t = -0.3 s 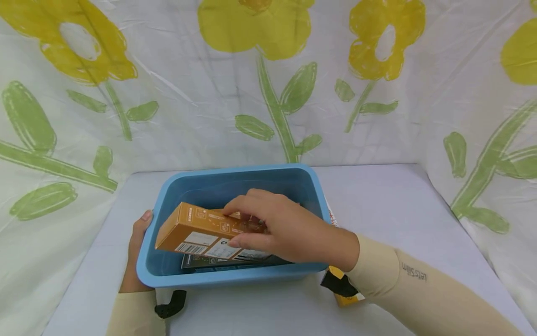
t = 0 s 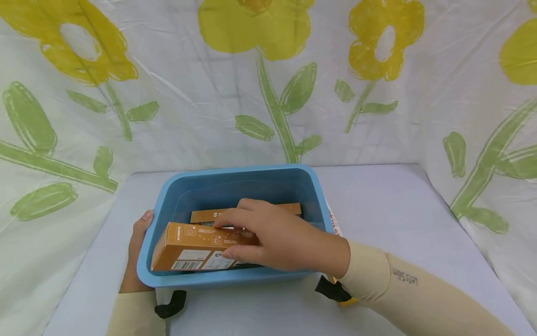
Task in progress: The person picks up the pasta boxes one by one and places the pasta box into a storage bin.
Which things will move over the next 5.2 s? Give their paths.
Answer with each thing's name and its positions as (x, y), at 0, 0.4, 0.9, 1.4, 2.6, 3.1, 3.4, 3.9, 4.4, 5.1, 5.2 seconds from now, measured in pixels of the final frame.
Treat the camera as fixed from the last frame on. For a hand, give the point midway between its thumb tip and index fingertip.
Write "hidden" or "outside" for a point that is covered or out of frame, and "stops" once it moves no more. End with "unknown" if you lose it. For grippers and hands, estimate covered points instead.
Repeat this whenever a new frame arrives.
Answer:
orange-brown pasta box: (228, 249) (234, 252) (236, 252) (238, 260) stops
right hand: (215, 243) (208, 253) (207, 255) (216, 251) (279, 182) (338, 160) (349, 167) (356, 176) (352, 184) (340, 194) (337, 195)

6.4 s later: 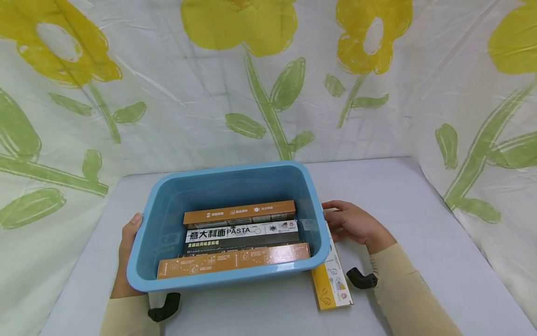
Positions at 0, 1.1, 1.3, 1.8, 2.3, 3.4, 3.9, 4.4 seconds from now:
yellow and white pasta box: (330, 254) (333, 224) (335, 219) (344, 206) (356, 196) (419, 119) (371, 128) (280, 165)
right hand: (317, 212) (336, 187) (340, 182) (354, 172) (371, 169) (450, 111) (403, 125) (311, 143)

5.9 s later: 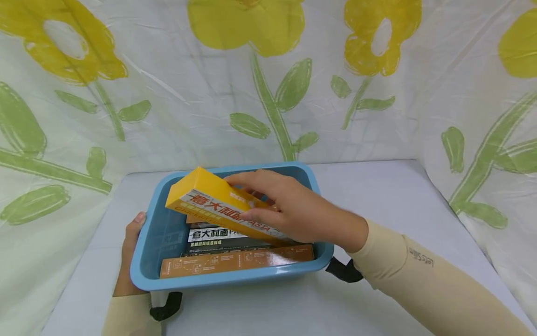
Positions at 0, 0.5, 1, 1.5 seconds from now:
yellow and white pasta box: hidden (230, 217) (227, 227) (239, 234)

